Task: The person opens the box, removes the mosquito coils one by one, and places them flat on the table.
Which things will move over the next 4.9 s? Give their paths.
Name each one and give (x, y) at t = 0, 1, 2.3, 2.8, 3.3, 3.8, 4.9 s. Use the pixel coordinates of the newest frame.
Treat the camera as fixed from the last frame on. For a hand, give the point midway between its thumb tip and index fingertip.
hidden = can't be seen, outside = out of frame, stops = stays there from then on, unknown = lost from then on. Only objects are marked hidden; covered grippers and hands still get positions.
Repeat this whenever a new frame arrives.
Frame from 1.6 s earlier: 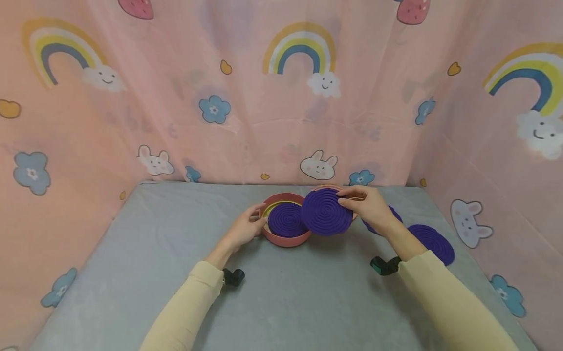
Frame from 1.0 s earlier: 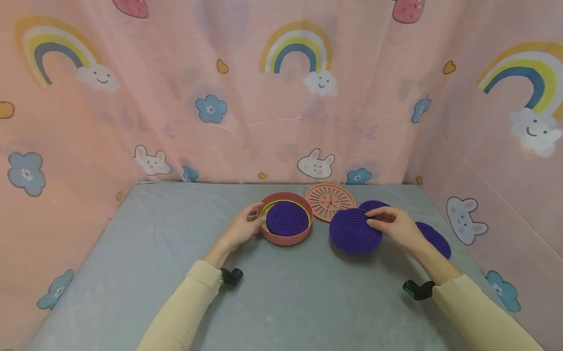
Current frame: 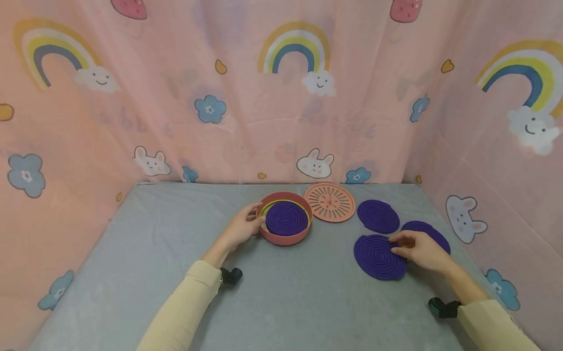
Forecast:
left hand: (273, 210) (273, 210) (272, 209) (272, 210) (272, 208) (289, 201) (294, 205)
right hand: (396, 245) (361, 215) (313, 209) stops

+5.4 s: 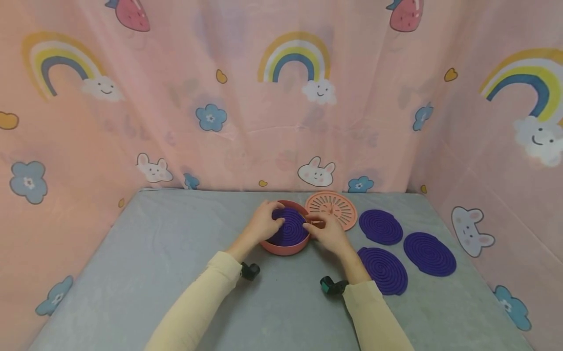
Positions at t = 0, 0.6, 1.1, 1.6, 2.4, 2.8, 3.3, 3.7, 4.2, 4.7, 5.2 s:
purple spiral mosquito coil: (287, 226) (286, 225) (281, 219) (261, 212) (206, 214) (184, 219) (178, 228) stops
left hand: (293, 213) (291, 218) (285, 209) (263, 203) (208, 206) (185, 212) (177, 222) (175, 220) (196, 207) (235, 199) (270, 199)

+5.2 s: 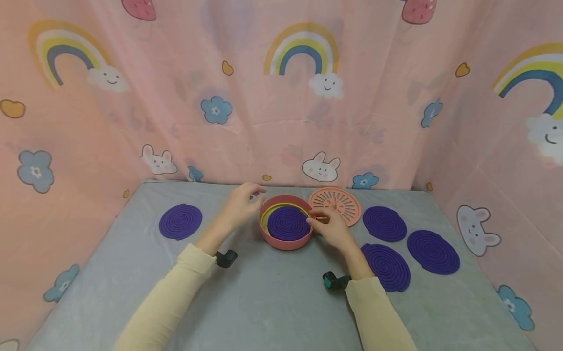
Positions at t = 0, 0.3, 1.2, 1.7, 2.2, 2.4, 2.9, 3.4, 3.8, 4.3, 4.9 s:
purple spiral mosquito coil: (289, 223) (289, 223) (289, 224) (290, 222) (290, 221) (291, 221) (285, 211) (265, 200) (242, 194) (229, 207) (230, 220)
left hand: (274, 194) (290, 196) (298, 207) (296, 205) (295, 210) (296, 211) (288, 199) (267, 190) (244, 185) (231, 198) (230, 211)

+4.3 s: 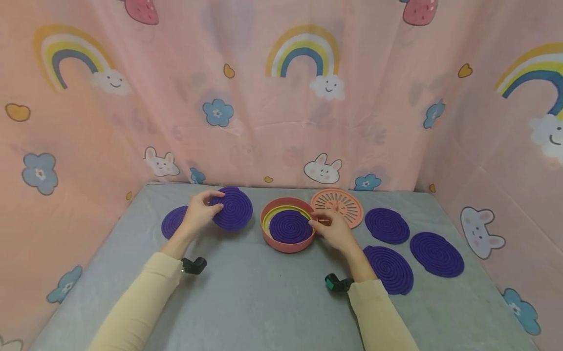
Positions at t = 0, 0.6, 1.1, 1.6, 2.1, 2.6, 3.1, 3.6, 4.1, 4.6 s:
purple spiral mosquito coil: (230, 209) (232, 222) stops
left hand: (233, 200) (231, 213) (230, 213) (247, 207) (270, 203) (291, 202) (298, 206) stops

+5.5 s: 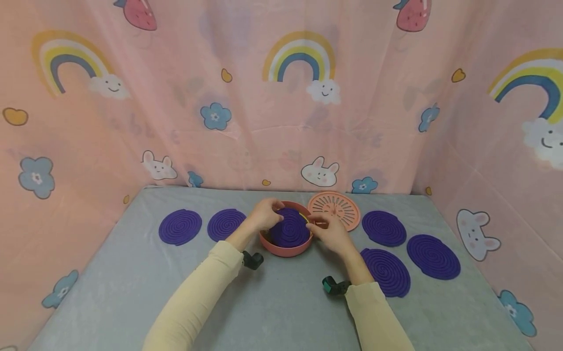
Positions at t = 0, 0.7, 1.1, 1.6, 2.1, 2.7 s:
purple spiral mosquito coil: (289, 227) (280, 220) (262, 215) (229, 219) (203, 235) hidden
left hand: (292, 212) (283, 206) (261, 202) (227, 207) (200, 225) unknown

